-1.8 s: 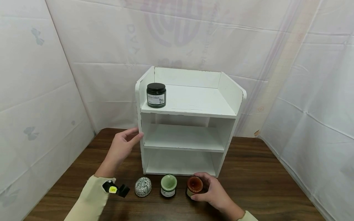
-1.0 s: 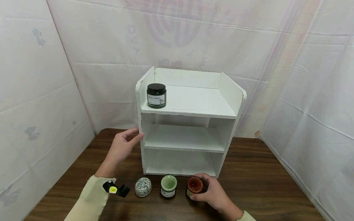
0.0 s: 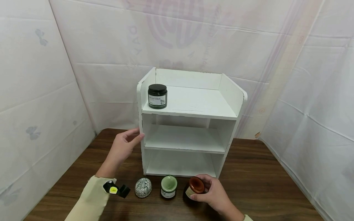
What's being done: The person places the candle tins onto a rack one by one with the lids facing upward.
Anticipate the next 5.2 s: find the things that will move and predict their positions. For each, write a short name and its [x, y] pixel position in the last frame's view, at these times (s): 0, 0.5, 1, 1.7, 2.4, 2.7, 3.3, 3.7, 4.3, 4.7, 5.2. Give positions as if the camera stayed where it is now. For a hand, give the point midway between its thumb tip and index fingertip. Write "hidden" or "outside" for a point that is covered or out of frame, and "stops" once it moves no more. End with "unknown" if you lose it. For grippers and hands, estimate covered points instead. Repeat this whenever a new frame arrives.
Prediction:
right hand: [188, 188] [188, 189] [188, 189] [189, 185] [192, 184] [191, 184] [190, 184] stops

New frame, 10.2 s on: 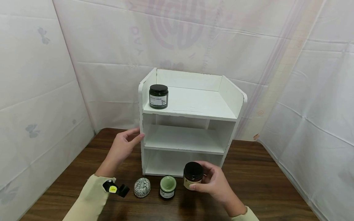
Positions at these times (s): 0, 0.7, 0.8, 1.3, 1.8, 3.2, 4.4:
amber candle jar with black lid and tan label: [193, 175] [193, 170] [192, 168] [191, 165] [191, 159] [191, 141] [189, 125]
right hand: [187, 175] [186, 170] [186, 168] [185, 164] [183, 159] [183, 140] [182, 124]

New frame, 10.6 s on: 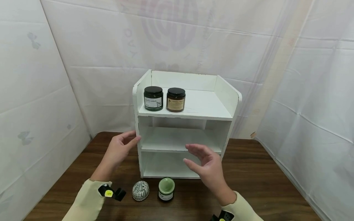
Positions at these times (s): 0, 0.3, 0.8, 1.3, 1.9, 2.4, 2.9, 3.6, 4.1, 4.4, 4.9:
right hand: [182, 155] [179, 163] [177, 168] [173, 173] [169, 179] [164, 184] [160, 188] stops

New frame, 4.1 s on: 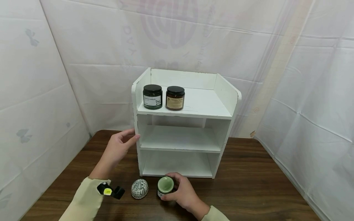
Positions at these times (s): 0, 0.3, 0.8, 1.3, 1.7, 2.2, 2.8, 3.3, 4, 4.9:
green candle jar with black lid and white label: [165, 188] [167, 188] [165, 188] [166, 187] [166, 187] [168, 184] [169, 183] [170, 181] [172, 179] [173, 177]
right hand: [158, 188] [159, 188] [158, 188] [160, 188] [161, 188] [162, 183] [165, 182] [165, 180] [167, 180] [168, 176]

